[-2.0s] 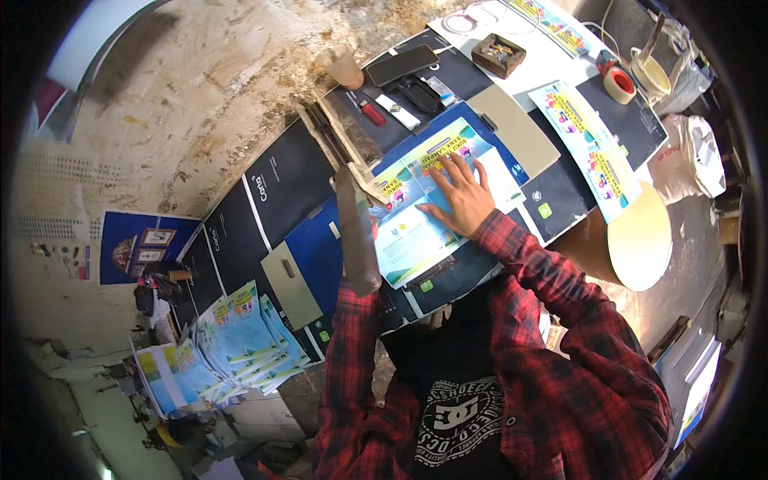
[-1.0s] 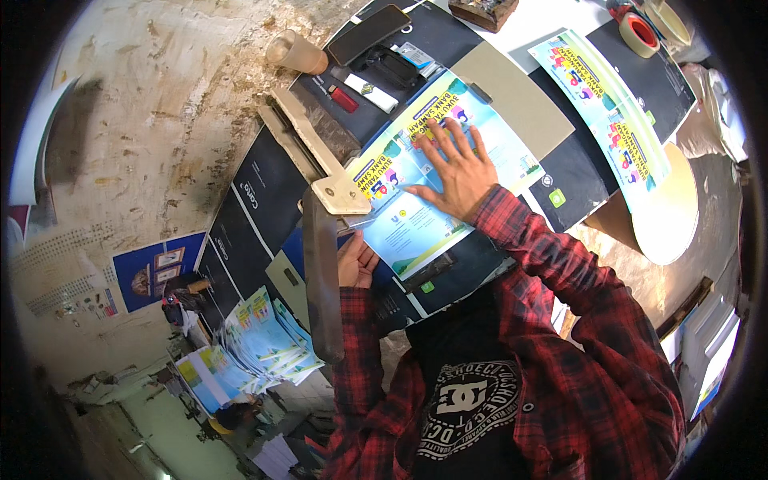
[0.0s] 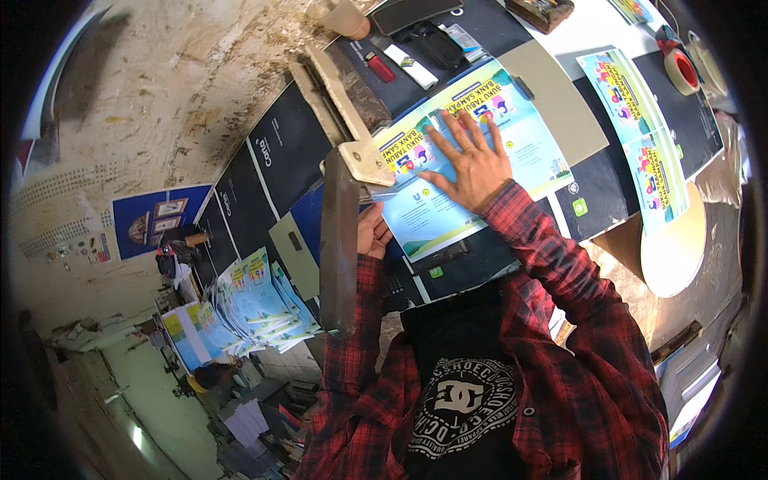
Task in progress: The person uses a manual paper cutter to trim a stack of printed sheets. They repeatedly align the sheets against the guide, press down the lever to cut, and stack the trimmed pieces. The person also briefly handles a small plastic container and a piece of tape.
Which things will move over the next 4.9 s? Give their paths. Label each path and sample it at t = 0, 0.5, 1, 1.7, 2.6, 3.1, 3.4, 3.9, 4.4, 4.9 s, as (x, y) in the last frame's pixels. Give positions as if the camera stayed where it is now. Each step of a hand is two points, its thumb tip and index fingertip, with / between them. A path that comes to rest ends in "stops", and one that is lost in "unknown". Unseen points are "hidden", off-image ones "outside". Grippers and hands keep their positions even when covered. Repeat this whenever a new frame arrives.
heavy-duty stapler lever: (340, 242) (340, 242) (340, 242) (369, 184) (470, 114) (312, 213) (347, 184) (338, 248) stops
blue printed booklet sheets: (466, 160) (463, 163) (461, 168) (465, 169) (439, 169) (420, 186) (419, 184) (426, 184) (381, 206) (388, 199)
left hand: (373, 203)/(383, 201) (420, 222)/(390, 200) (433, 217)/(400, 191) (432, 216)/(400, 190) (406, 223)/(381, 202) (404, 224)/(380, 202) (407, 227)/(383, 205) (389, 220)/(358, 210) (324, 226)/(337, 221) (330, 220)/(343, 218)
right hand: (425, 172)/(433, 129) (418, 180)/(411, 143) (490, 104)/(482, 71) (398, 243)/(383, 199) (494, 140)/(509, 91) (312, 238)/(311, 159) (385, 251)/(375, 194) (453, 135)/(477, 86) (431, 208)/(435, 161) (428, 204)/(428, 161)

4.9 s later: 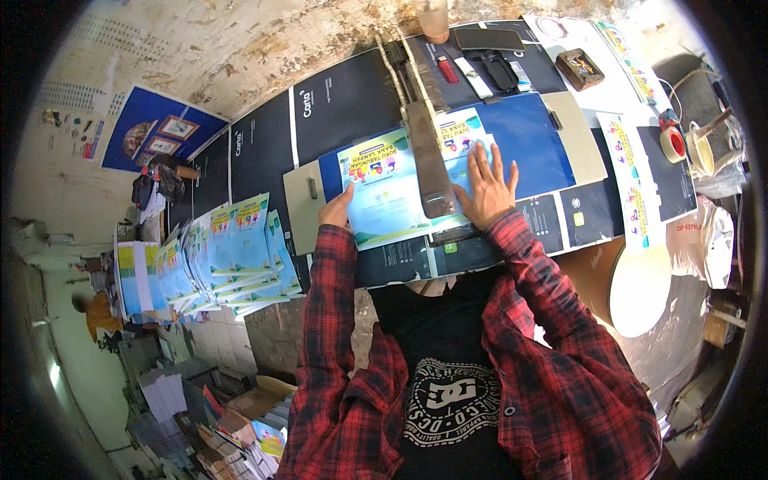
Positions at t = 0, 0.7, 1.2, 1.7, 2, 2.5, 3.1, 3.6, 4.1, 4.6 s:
heavy-duty stapler lever: (428, 158) (428, 158) (437, 133) (479, 133) (479, 133) (479, 133) (424, 135) (432, 159) stops
blue printed booklet sheets: (414, 179) (421, 180) (423, 181) (424, 178) (413, 177) (389, 188) (390, 193) (385, 190) stops
left hand: (348, 185)/(357, 190) (430, 206)/(399, 180) (432, 207)/(403, 181) (432, 205)/(402, 179) (415, 207)/(387, 183) (399, 210)/(371, 188) (393, 214)/(366, 191) (338, 247)/(316, 237) (365, 306)/(355, 291) (362, 318)/(353, 305)
right hand: (454, 189)/(466, 153) (442, 118)/(452, 79) (418, 217)/(442, 157) (512, 130)/(517, 134) (499, 141)/(501, 131) (474, 88)/(476, 78) (414, 213)/(424, 151) (491, 137)/(498, 128) (533, 84)/(534, 82) (525, 86)/(521, 77)

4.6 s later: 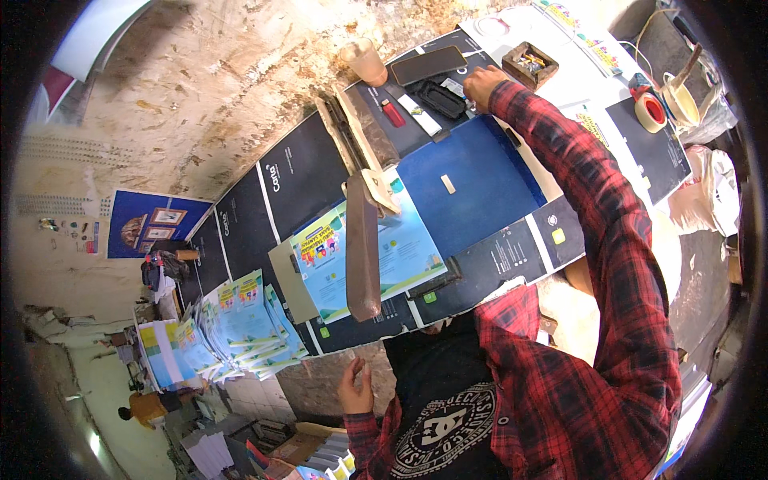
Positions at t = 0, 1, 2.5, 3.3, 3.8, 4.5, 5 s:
left hand: (366, 370)/(357, 359) (295, 180)/(291, 168) (331, 83)/(327, 83) (333, 85)/(330, 90) (331, 84)/(329, 91) (325, 78)/(321, 86) (350, 118)/(346, 134)
right hand: (477, 102)/(471, 94) (527, 126)/(512, 116) (364, 168)/(357, 159) (361, 173)/(353, 167) (367, 175)/(358, 168) (396, 125)/(385, 102) (466, 149)/(461, 128)

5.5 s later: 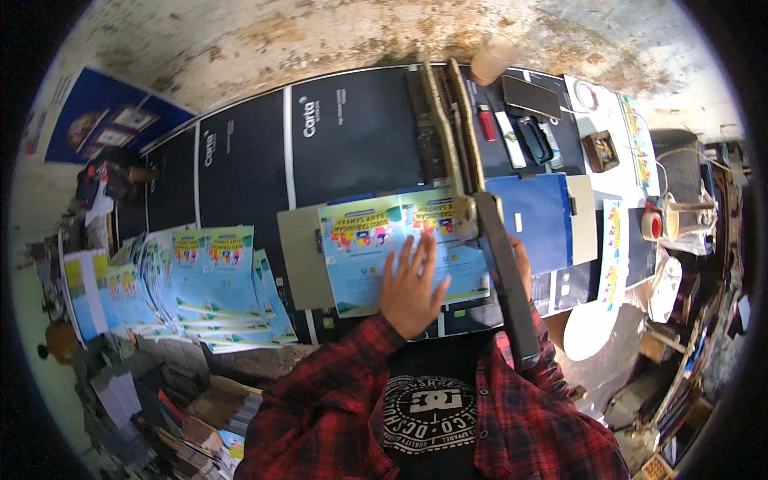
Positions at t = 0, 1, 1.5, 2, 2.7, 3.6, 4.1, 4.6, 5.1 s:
heavy-duty stapler lever: (508, 278) (493, 258) (517, 300) stops
blue printed booklet sheets: (404, 250) (397, 252) (407, 224) (329, 275) (227, 304) stops
blue printed booklet sheets: (614, 253) (614, 253) (614, 253) (614, 253) (604, 246) (598, 268) (503, 283) (481, 273) (489, 271)
left hand: (443, 273)/(429, 235) (446, 271)/(429, 240) (356, 250)/(328, 245) (247, 287)/(249, 282) (255, 341)/(242, 328) (550, 349)/(559, 319) (463, 307)/(463, 298) (410, 261)/(410, 254) (410, 275)/(404, 255)
right hand: (496, 253)/(502, 233) (447, 289)/(492, 249) (500, 199)/(497, 179) (512, 299)/(527, 269) (588, 256)/(616, 251) (614, 284)/(610, 287) (508, 245)/(512, 233) (518, 268)/(544, 242) (532, 246)/(561, 223)

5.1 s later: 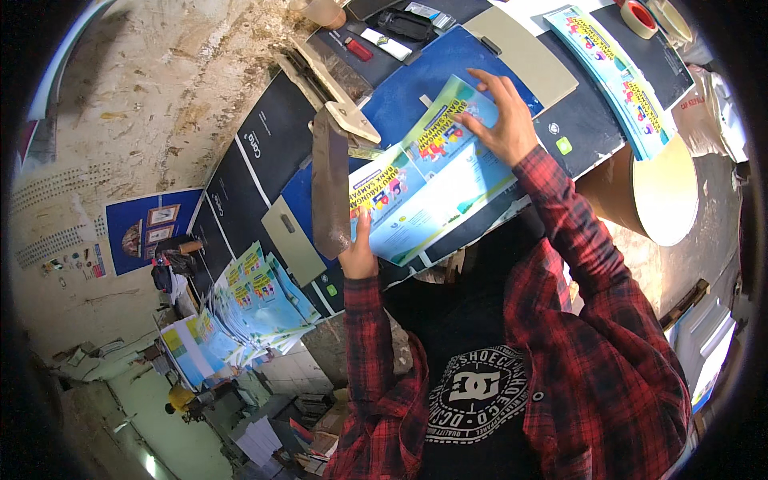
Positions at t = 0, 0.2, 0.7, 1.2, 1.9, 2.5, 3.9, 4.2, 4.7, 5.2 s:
heavy-duty stapler lever: (330, 182) (330, 182) (330, 182) (330, 182) (330, 182) (330, 182) (327, 156) (342, 167) stops
blue printed booklet sheets: (430, 174) (421, 172) (416, 154) (439, 127) (438, 134) (436, 127) (426, 132) (423, 141) (425, 128) (395, 153)
left hand: (364, 218)/(356, 203) (352, 217)/(345, 202) (344, 188)/(344, 180) (352, 167)/(358, 164) (352, 173)/(358, 171) (376, 176)/(358, 166) (416, 175)/(385, 155) (417, 171)/(394, 147) (400, 182)/(381, 162) (389, 188)/(372, 170)
right hand: (461, 120)/(471, 73) (454, 117)/(458, 75) (416, 137)/(432, 100) (433, 113)/(454, 73) (405, 129)/(414, 89) (406, 134)/(407, 92) (368, 213)/(356, 147) (439, 52)/(446, 26) (481, 91)/(488, 43) (387, 71)/(383, 17)

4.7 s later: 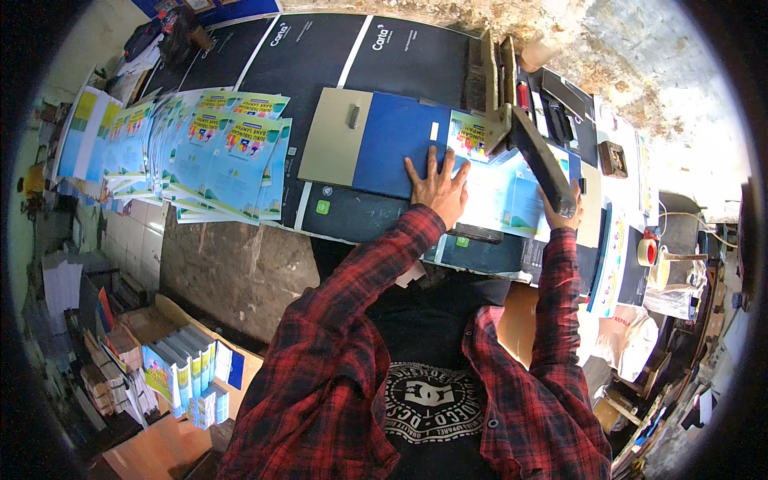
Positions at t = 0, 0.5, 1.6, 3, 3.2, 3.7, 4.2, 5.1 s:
heavy-duty stapler lever: (541, 160) (541, 160) (541, 160) (541, 160) (541, 160) (521, 144) (541, 163) (541, 163)
blue printed booklet sheets: (510, 178) (507, 176) (496, 181) (458, 169) (465, 170) (463, 175) (466, 169) (430, 159)
left hand: (462, 187)/(465, 162) (453, 183)/(454, 159) (436, 162)/(424, 149) (450, 197)/(444, 155) (459, 195)/(446, 157) (463, 197)/(448, 160) (461, 196)/(449, 155) (426, 183)/(412, 149)
right hand: (541, 193)/(574, 178) (560, 141)/(587, 121) (537, 196)/(568, 185) (489, 202)/(510, 176) (538, 157)/(549, 143) (456, 197)/(501, 152) (556, 175)/(567, 171) (570, 115)/(577, 86)

